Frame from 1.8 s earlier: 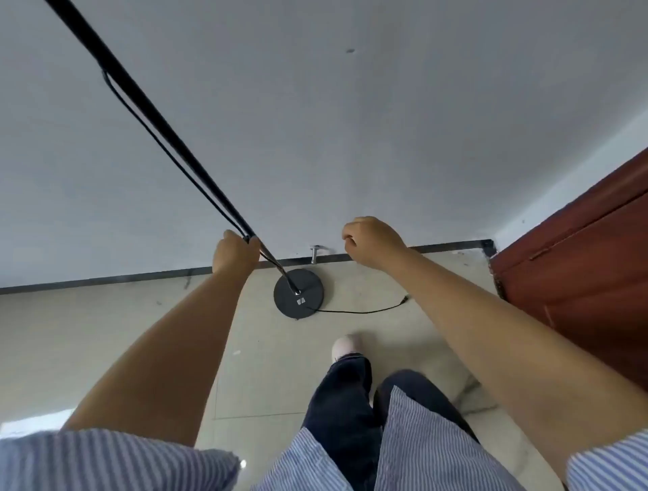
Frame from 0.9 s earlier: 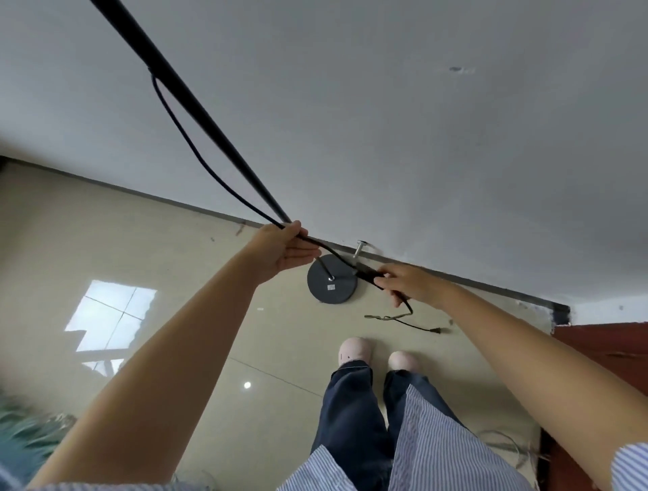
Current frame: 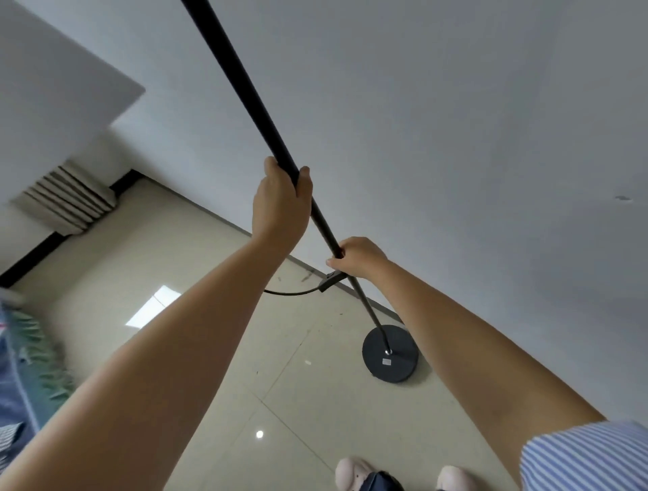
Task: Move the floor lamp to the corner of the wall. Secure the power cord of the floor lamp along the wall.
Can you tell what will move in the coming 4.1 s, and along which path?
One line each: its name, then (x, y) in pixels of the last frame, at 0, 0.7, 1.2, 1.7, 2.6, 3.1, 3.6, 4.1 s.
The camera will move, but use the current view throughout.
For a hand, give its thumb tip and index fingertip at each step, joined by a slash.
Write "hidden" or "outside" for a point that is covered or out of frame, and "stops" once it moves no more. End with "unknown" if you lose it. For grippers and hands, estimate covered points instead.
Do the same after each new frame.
black floor lamp: (318, 217) (168, 207) (60, 178) (9, 157) (1, 121) (8, 103) (27, 103) (44, 101)
black power cord with switch and plug: (332, 280) (173, 261) (53, 207) outside outside outside (13, 92) (15, 90)
left hand: (298, 161)/(290, 171) (60, 162)/(52, 158) outside outside outside outside outside outside
right hand: (329, 261)/(339, 267) (170, 238)/(177, 239) (52, 191)/(47, 185) outside outside outside (14, 91)/(11, 92) (14, 87)/(16, 91)

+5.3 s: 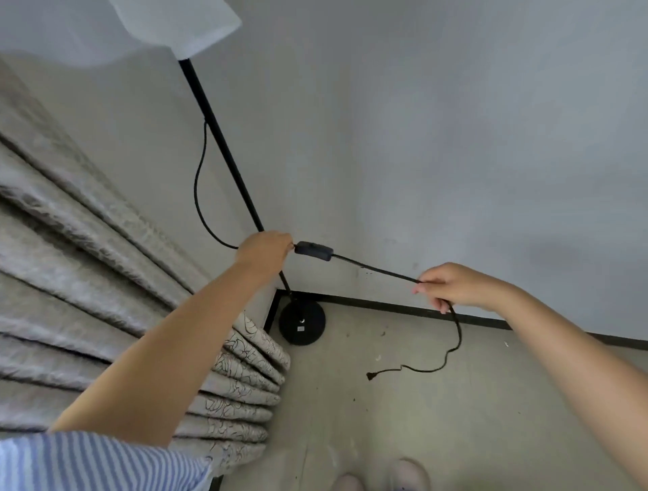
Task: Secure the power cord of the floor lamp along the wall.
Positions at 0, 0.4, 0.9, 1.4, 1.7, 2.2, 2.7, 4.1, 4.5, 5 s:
black power cord with switch and plug: (349, 260) (379, 286) (368, 255) (337, 253) (330, 253) (322, 249) (321, 244) (361, 263) (381, 253) (382, 243)
left hand: (287, 239)/(283, 246) (338, 296)/(350, 273) (344, 262)/(342, 269) (328, 249)/(326, 247) (322, 247)/(323, 244) (314, 244)/(314, 243) (312, 241)/(309, 238) (350, 262)/(349, 262) (375, 252)/(375, 252) (378, 241)/(380, 235)
right hand: (416, 287)/(414, 300) (423, 297)/(420, 309) (395, 236)/(389, 245) (351, 253)/(346, 255) (339, 256)/(336, 262) (334, 247)/(331, 246) (334, 240)/(331, 240) (379, 271)/(375, 272) (395, 250)/(397, 246) (396, 234)/(396, 233)

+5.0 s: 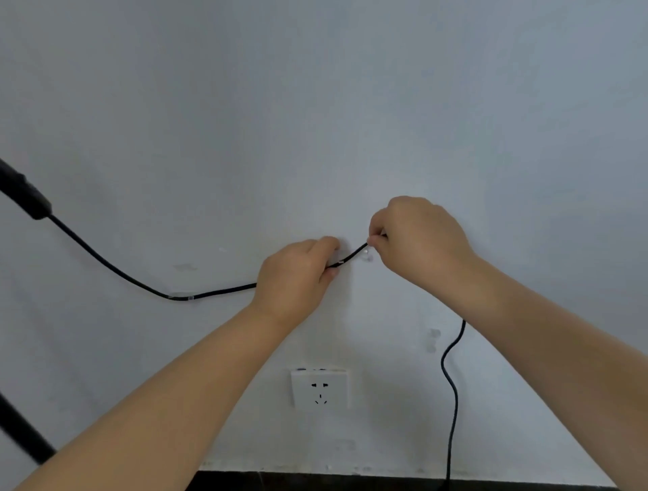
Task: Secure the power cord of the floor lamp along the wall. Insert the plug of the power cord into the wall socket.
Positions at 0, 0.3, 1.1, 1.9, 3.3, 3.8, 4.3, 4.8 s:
black power cord with switch and plug: (339, 263) (347, 252) (357, 257) (378, 275) (424, 360) (407, 384) (406, 377) (411, 381)
left hand: (330, 262)/(330, 244) (314, 273)/(329, 258) (383, 303)/(397, 313) (434, 326)/(412, 333) (302, 459)/(314, 450) outside (319, 461)/(318, 470) (321, 454)/(328, 454)
right hand: (371, 223)/(370, 227) (379, 216)/(384, 222) (455, 357)/(452, 369) (454, 361)/(453, 377) (389, 442)/(389, 464) (356, 465)/(349, 478) (358, 429)/(355, 440) (373, 435)/(370, 457)

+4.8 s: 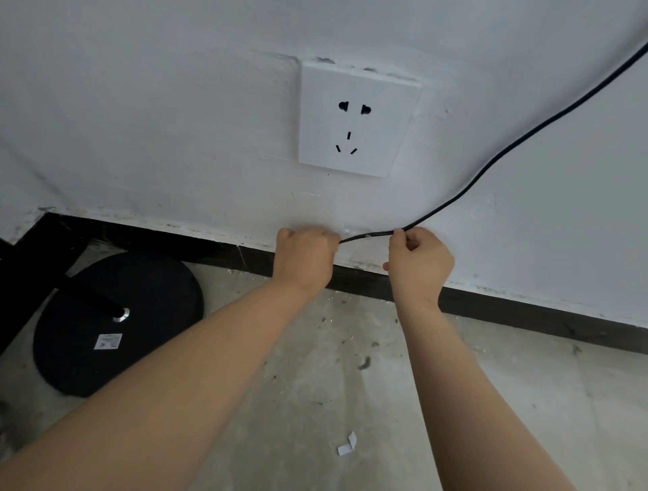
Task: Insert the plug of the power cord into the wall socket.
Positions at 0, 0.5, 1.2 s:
black power cord with switch and plug: (491, 164) (504, 174) (506, 165)
left hand: (323, 240)/(331, 242) (321, 230)/(307, 222) (330, 226)/(316, 240)
right hand: (402, 229)/(395, 250) (431, 241)/(424, 255) (435, 241)/(432, 257)

